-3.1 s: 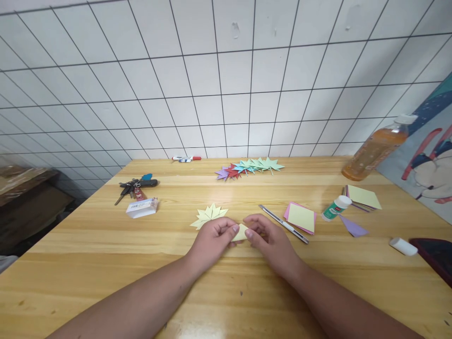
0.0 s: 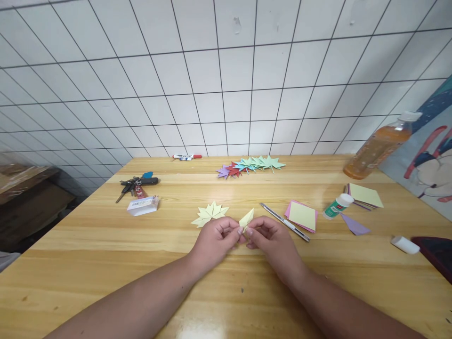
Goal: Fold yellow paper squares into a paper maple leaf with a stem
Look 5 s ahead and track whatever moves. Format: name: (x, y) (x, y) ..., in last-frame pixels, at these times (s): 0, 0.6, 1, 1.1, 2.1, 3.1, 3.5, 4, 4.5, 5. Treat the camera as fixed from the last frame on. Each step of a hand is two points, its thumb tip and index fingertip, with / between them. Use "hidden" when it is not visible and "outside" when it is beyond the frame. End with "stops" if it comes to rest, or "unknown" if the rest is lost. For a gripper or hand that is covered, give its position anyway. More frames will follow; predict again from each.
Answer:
small folded yellow paper piece: (246, 220) (249, 221) (249, 222) (248, 222) (246, 219) (248, 223) (249, 226) (248, 232) (246, 239) (242, 226)
left hand: (246, 229)/(243, 236) (248, 231)/(245, 235) (249, 233)/(247, 239) (248, 232)/(246, 238) (244, 226)/(242, 234) (246, 230)/(242, 239) (248, 232)/(243, 244) (242, 230)/(240, 239) (245, 233)/(240, 243) (238, 223)/(237, 230)
right hand: (245, 228)/(247, 232) (248, 230)/(253, 233) (247, 229)/(254, 235) (247, 228)/(255, 235) (245, 228)/(248, 222) (245, 230)/(248, 235) (245, 230)/(245, 235) (243, 234)/(248, 243) (250, 225)/(253, 239) (247, 226)/(247, 232)

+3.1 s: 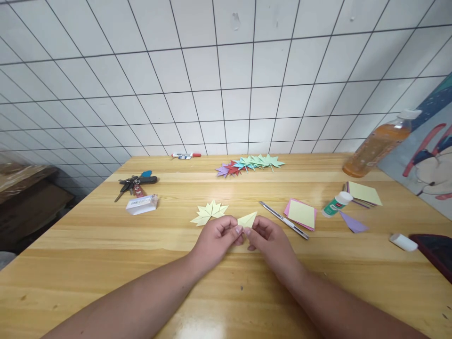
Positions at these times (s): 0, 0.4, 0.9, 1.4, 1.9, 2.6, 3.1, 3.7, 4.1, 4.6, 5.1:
small folded yellow paper piece: (247, 221) (249, 224) (247, 230) (245, 237) (241, 224) (247, 226) (246, 224) (238, 217) (238, 218) stops
left hand: (245, 228)/(241, 237) (247, 230)/(242, 242) (241, 228)/(240, 238) (244, 231)/(240, 241) (238, 222)/(237, 228) (242, 227)/(243, 238) (241, 223)/(241, 224) (241, 219)/(239, 220) (241, 221)/(239, 221) stops
right hand: (244, 229)/(247, 234) (244, 228)/(244, 233) (242, 232)/(247, 241) (249, 223)/(252, 238) (246, 224)/(246, 230) (240, 234)/(249, 233) (251, 224)/(246, 224) (255, 225)/(248, 215) (253, 229)/(245, 224) (252, 227)/(247, 229) (249, 226)/(247, 213)

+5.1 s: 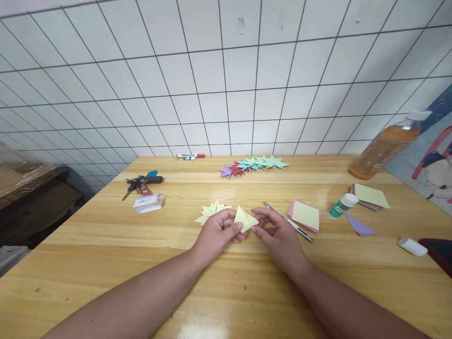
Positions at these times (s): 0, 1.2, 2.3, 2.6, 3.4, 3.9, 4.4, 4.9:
left hand: (247, 224)/(244, 221) (253, 230)/(248, 225) (253, 233)/(250, 220) (252, 232)/(249, 220) (252, 232)/(248, 220) (251, 231)/(249, 221) (247, 225)/(244, 209) (250, 232)/(244, 207)
right hand: (253, 227)/(251, 214) (252, 228)/(250, 227) (253, 228)/(252, 229) (253, 229)/(253, 231) (251, 230)/(250, 230) (254, 231)/(250, 231) (252, 230)/(246, 222) (251, 226)/(251, 234)

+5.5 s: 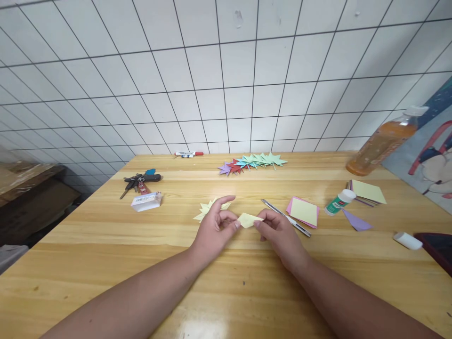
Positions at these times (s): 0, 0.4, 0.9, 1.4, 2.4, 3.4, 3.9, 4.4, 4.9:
small folded yellow paper piece: (248, 220) (245, 220) (247, 219) (246, 220) (249, 235) (241, 226) (241, 228) (242, 228) (241, 231)
left hand: (242, 223)/(235, 199) (239, 219)/(231, 198) (243, 221)/(239, 201) (245, 221)/(242, 227) (249, 229)/(249, 230) (242, 219)/(241, 214) (245, 222)/(241, 220) (245, 223)/(242, 219) (245, 223)/(243, 216)
right hand: (253, 221)/(257, 229) (249, 224)/(250, 230) (252, 218)/(256, 230) (250, 219)/(254, 231) (247, 226)/(244, 223) (258, 228)/(245, 222) (253, 227)/(248, 226) (249, 226)/(243, 220) (249, 226)/(246, 226)

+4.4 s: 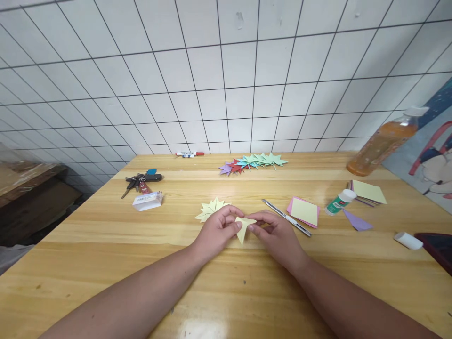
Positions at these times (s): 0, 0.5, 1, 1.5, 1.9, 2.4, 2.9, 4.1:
left hand: (246, 222)/(243, 219) (246, 222)/(243, 216) (247, 228)/(244, 211) (248, 228)/(244, 209) (248, 229)/(244, 207) (253, 231)/(242, 234) (245, 221)/(247, 235) (244, 221)/(240, 224)
right hand: (250, 226)/(244, 220) (250, 226)/(247, 226) (251, 226)/(247, 222) (248, 228)/(244, 226) (246, 230)/(244, 221) (248, 224)/(252, 225) (248, 222)/(247, 218) (248, 226)/(254, 233)

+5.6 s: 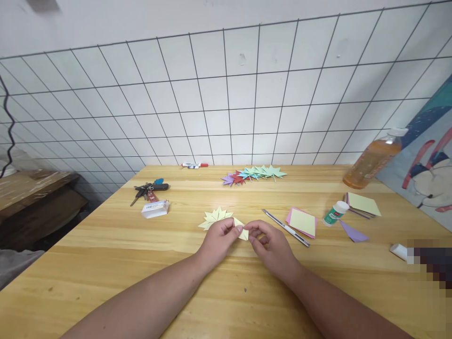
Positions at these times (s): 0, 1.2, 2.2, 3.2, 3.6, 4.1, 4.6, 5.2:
left hand: (244, 225)/(238, 236) (243, 223)/(234, 236) (243, 225)/(238, 238) (251, 238)/(239, 245) (251, 240)/(249, 236) (248, 241)/(249, 238) (245, 231)/(243, 233) (245, 232)/(245, 234)
right hand: (253, 238)/(244, 230) (252, 239)/(244, 228) (250, 237)/(244, 228) (252, 233)/(250, 221) (252, 237)/(249, 222) (253, 238)/(247, 223) (251, 229)/(251, 234) (252, 231)/(248, 225)

